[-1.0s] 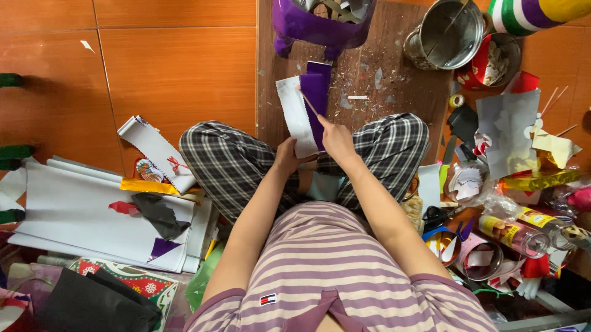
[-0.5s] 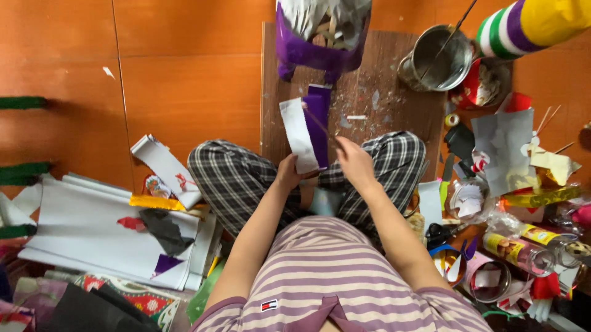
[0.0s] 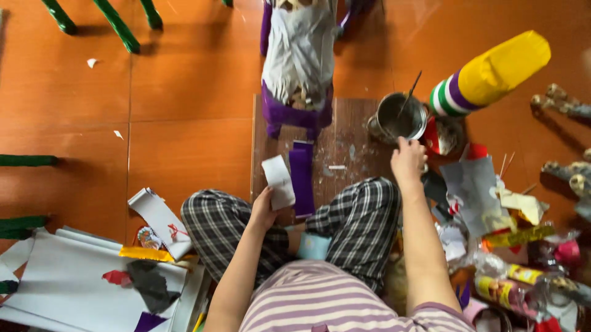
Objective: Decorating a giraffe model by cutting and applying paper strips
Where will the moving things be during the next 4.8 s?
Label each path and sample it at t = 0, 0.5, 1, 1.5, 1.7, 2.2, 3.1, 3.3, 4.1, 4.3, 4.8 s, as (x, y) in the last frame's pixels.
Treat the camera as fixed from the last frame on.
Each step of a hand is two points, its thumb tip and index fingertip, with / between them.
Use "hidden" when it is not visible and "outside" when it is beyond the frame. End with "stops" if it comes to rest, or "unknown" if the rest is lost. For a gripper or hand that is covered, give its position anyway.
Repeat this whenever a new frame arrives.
purple paper strip with white back: (278, 182) (299, 174) (311, 185) (312, 177) (312, 166) (306, 149) (297, 114) (296, 114) (298, 113) (299, 112) (299, 105)
thin wooden glue stick: (353, 158) (400, 143) stops
left hand: (284, 193)/(277, 183) (275, 180)/(267, 168) (302, 187)/(300, 181) (292, 178)/(290, 177) (270, 168)/(270, 165) (255, 148)/(256, 145) (258, 87)/(268, 90) (262, 83)/(270, 91) (262, 87)/(266, 95) (261, 94)/(258, 87) (274, 100)/(268, 79)
right hand: (394, 153)/(396, 141) (309, 179)/(305, 175) (310, 184)/(307, 186) (305, 193)/(304, 183) (325, 183)/(323, 176) (351, 144)/(349, 140) (354, 100)/(343, 104) (352, 100)/(341, 107) (343, 98)/(341, 91) (343, 101)/(347, 89) (325, 116)/(331, 101)

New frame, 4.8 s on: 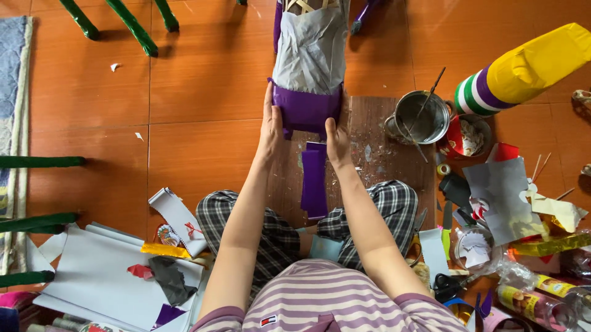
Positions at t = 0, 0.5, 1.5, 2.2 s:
left hand: (274, 104)/(270, 81) (275, 104)/(268, 80) (262, 94)/(269, 75) (312, 198)/(303, 197)
right hand: (331, 118)/(337, 100) (336, 124)/(353, 96) (325, 121)/(342, 89) (316, 195)/(325, 186)

